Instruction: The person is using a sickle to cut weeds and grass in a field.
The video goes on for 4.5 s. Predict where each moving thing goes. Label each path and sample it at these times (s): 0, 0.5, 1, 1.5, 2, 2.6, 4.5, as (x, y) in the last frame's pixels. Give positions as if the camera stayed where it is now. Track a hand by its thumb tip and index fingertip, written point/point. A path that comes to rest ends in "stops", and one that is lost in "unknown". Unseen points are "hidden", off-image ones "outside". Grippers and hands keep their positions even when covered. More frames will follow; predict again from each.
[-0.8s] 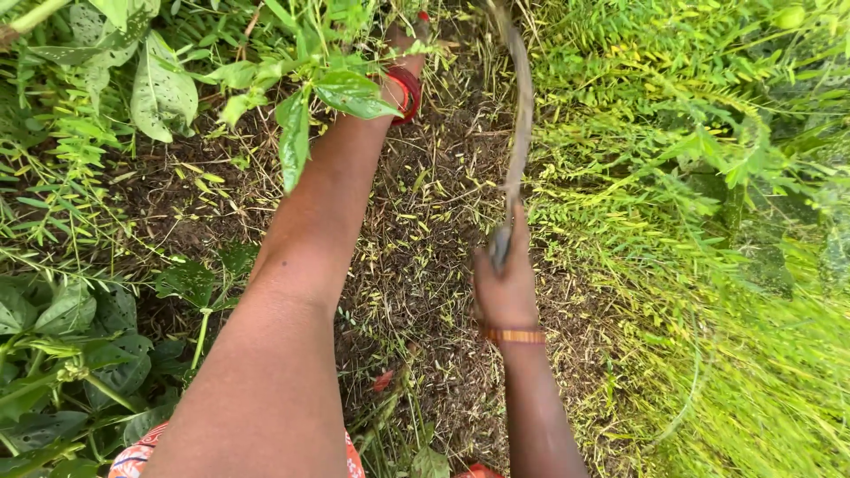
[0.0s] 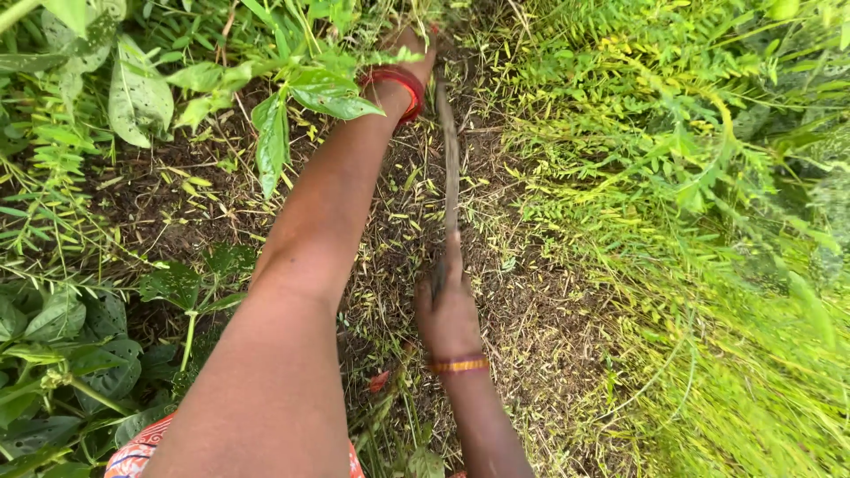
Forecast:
metal sickle: (452, 173) (444, 304) (497, 253) (425, 174) (405, 178) (486, 174) (451, 194)
bunch of green weeds: (339, 33) (416, 8) (323, 9) (334, 32) (346, 43) (277, 35) (288, 22)
left hand: (433, 45)/(408, 37) (416, 84)/(406, 71) (328, 109)/(307, 96) (367, 101)/(333, 102) (398, 58)/(377, 45) (341, 23)/(323, 25) (293, 92)/(292, 68)
right hand: (430, 283)/(466, 228) (455, 379)/(456, 360) (466, 368)/(491, 330) (415, 279)/(446, 222) (392, 275)/(422, 217) (450, 280)/(490, 229) (433, 308)/(467, 254)

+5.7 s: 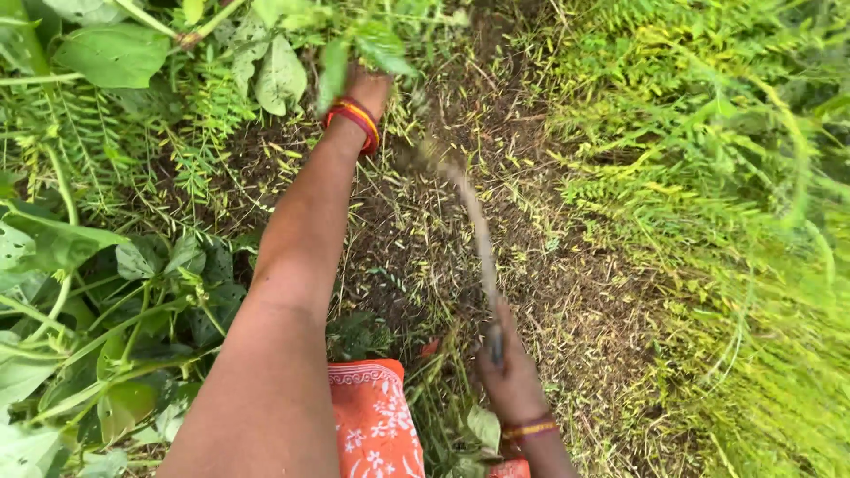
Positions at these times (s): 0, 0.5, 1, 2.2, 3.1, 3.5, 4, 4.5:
metal sickle: (482, 246) (450, 193) (502, 262) (417, 137) (467, 221) (429, 141) (439, 241) (377, 165)
bunch of green weeds: (379, 29) (393, 21) (394, 40) (444, 36) outside outside outside (413, 9)
left hand: (376, 70)/(379, 69) (398, 60)/(392, 57) (388, 112)/(385, 126) (411, 93)/(374, 35) (327, 50)/(314, 37) (312, 60)/(305, 40) (362, 56)/(356, 56) (366, 86)/(364, 91)
right hand: (474, 351)/(495, 298) (455, 290)/(472, 239) (488, 361)/(514, 309) (412, 213)/(431, 161) (458, 313)/(477, 272) (426, 232)/(446, 188) (459, 343)/(469, 288) (384, 250)/(403, 195)

